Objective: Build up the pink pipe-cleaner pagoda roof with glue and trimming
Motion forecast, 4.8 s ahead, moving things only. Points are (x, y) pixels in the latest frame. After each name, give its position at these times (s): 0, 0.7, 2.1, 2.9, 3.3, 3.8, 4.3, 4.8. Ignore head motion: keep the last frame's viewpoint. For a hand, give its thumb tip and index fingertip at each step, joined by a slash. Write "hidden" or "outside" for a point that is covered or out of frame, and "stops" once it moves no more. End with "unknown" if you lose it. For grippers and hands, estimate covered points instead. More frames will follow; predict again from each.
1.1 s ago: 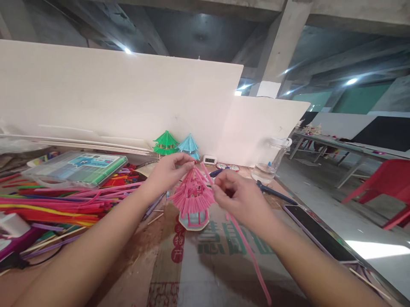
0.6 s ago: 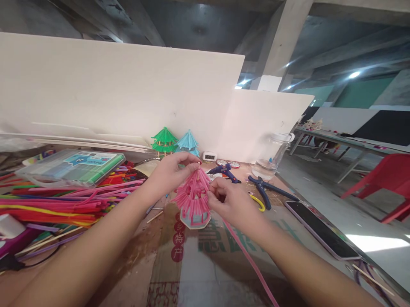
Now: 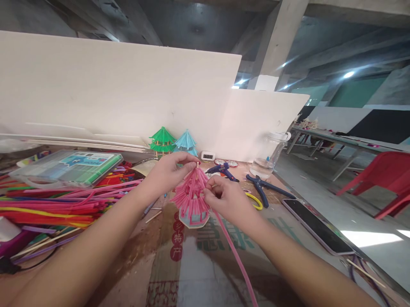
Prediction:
long pink pipe cleaner: (229, 242) (225, 241) (215, 245) (213, 246) (213, 246) (211, 243) (213, 241) (217, 248)
left hand: (197, 163)/(198, 165) (204, 173)/(200, 169) (201, 173)/(199, 171) (201, 174)/(199, 171) (201, 174)/(199, 172) (200, 175)/(199, 169) (194, 178)/(187, 181) (196, 194)/(200, 165)
right hand: (205, 193)/(207, 195) (206, 196)/(208, 197) (200, 196)/(205, 208) (198, 200)/(203, 212) (201, 199)/(208, 211) (209, 184)/(216, 197) (211, 181)/(212, 185) (204, 198)/(207, 207)

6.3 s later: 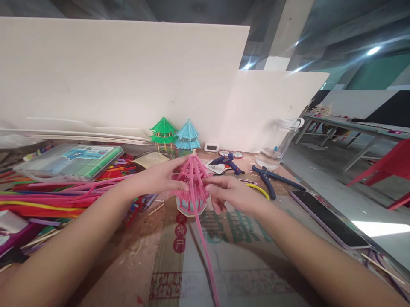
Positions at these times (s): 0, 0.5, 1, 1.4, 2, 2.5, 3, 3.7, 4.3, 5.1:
long pink pipe cleaner: (201, 234) (210, 235) (210, 235) (210, 235) (208, 247) (204, 248) (203, 249) stops
left hand: (193, 187)/(200, 160) (180, 147)/(175, 149) (169, 146)/(165, 168) (177, 163)/(171, 180) (201, 193)/(191, 165) (194, 190)/(195, 171) (194, 188)/(196, 174) (195, 189)/(196, 171) (188, 182)/(194, 169) (182, 178)/(185, 178)
right hand: (203, 189)/(192, 187) (210, 183)/(211, 192) (218, 170)/(217, 171) (211, 180)/(204, 166) (204, 186)/(200, 183) (205, 184)/(203, 188) (204, 184)/(202, 188) (204, 184)/(202, 189) (207, 182)/(206, 188) (206, 183)/(207, 190)

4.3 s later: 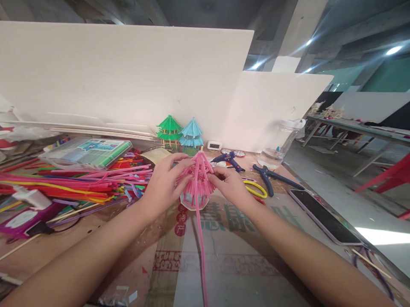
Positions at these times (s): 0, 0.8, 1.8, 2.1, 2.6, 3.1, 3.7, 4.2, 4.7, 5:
long pink pipe cleaner: (200, 231) (198, 231) (198, 231) (198, 231) (198, 229) (196, 227) stops
left hand: (190, 173)/(196, 162) (185, 169)/(187, 170) (186, 164)/(185, 167) (166, 146)/(168, 160) (202, 169)/(199, 167) (202, 173)/(205, 178) (149, 138)/(150, 146) (170, 155)/(168, 158) (177, 161)/(177, 165) (192, 159)/(191, 159)
right hand: (207, 174)/(206, 180) (207, 175)/(207, 182) (206, 176)/(204, 182) (211, 172)/(208, 177) (209, 173)/(206, 178) (208, 172)/(206, 178) (208, 172)/(207, 179) (217, 166)/(208, 161) (213, 168)/(211, 170) (217, 165)/(211, 168)

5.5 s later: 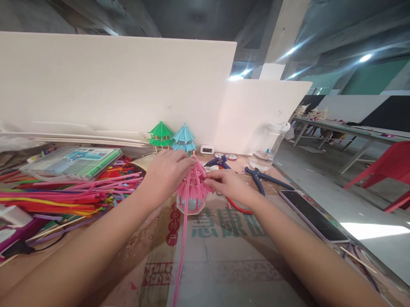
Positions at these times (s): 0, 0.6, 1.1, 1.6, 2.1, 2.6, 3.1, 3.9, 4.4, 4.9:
left hand: (191, 166)/(193, 164) (160, 154)/(154, 160) (162, 174)/(160, 176) (162, 174)/(162, 176) (158, 171)/(152, 185) (164, 177)/(157, 190) (168, 177)/(168, 182) (164, 173)/(158, 187) (162, 171)/(164, 175) (185, 163)/(182, 168)
right hand: (205, 181)/(209, 189) (206, 180)/(205, 188) (220, 164)/(214, 165) (231, 148)/(227, 150) (257, 134)/(251, 149) (249, 142)/(245, 148) (240, 150)/(235, 151) (234, 159)/(225, 159) (228, 158)/(224, 162) (213, 171)/(210, 175)

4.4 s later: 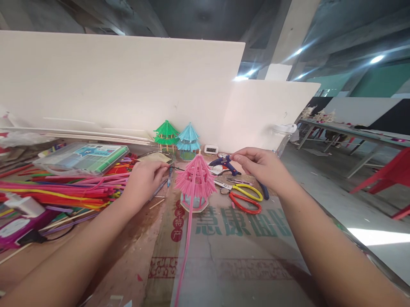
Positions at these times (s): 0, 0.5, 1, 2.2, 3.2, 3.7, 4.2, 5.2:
long pink pipe cleaner: (189, 232) (189, 232) (189, 232) (186, 225) (180, 226) (182, 224) (184, 223) (189, 222)
left hand: (168, 168)/(170, 172) (191, 161)/(187, 166) (190, 169)/(189, 171) (195, 171)/(193, 169) (196, 176)/(198, 173) (199, 177)/(196, 171) (200, 172)/(197, 171) (202, 171)/(198, 175)
right hand: (234, 157)/(229, 161) (218, 170)/(214, 174) (221, 168)/(219, 173) (214, 196)/(212, 191) (209, 201)/(208, 206) (209, 200)/(209, 206) (211, 202)/(209, 207) (214, 199)/(215, 204)

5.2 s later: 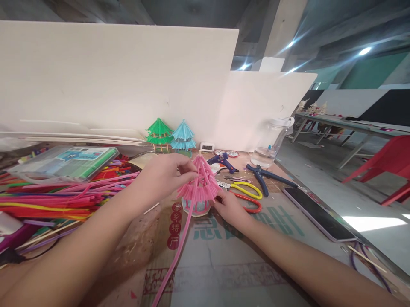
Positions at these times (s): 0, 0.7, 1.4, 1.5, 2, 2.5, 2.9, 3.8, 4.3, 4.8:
pink pipe-cleaner pagoda: (198, 185) (198, 184) (199, 185) (199, 185) (198, 185) (197, 184) (201, 187) (190, 173) (191, 174) (195, 177)
left hand: (197, 173)/(193, 177) (196, 174)/(192, 169) (200, 174)/(191, 178) (200, 174)/(193, 178) (196, 167)/(193, 171) (183, 203)/(188, 186) (193, 206)/(196, 200) (182, 191)/(182, 184) (183, 192)/(182, 183) (185, 194)/(182, 192)
right hand: (211, 200)/(213, 205) (212, 201)/(212, 205) (212, 201)/(211, 205) (212, 201)/(211, 205) (214, 198)/(212, 196) (244, 198)/(233, 183) (241, 197)/(225, 183) unknown

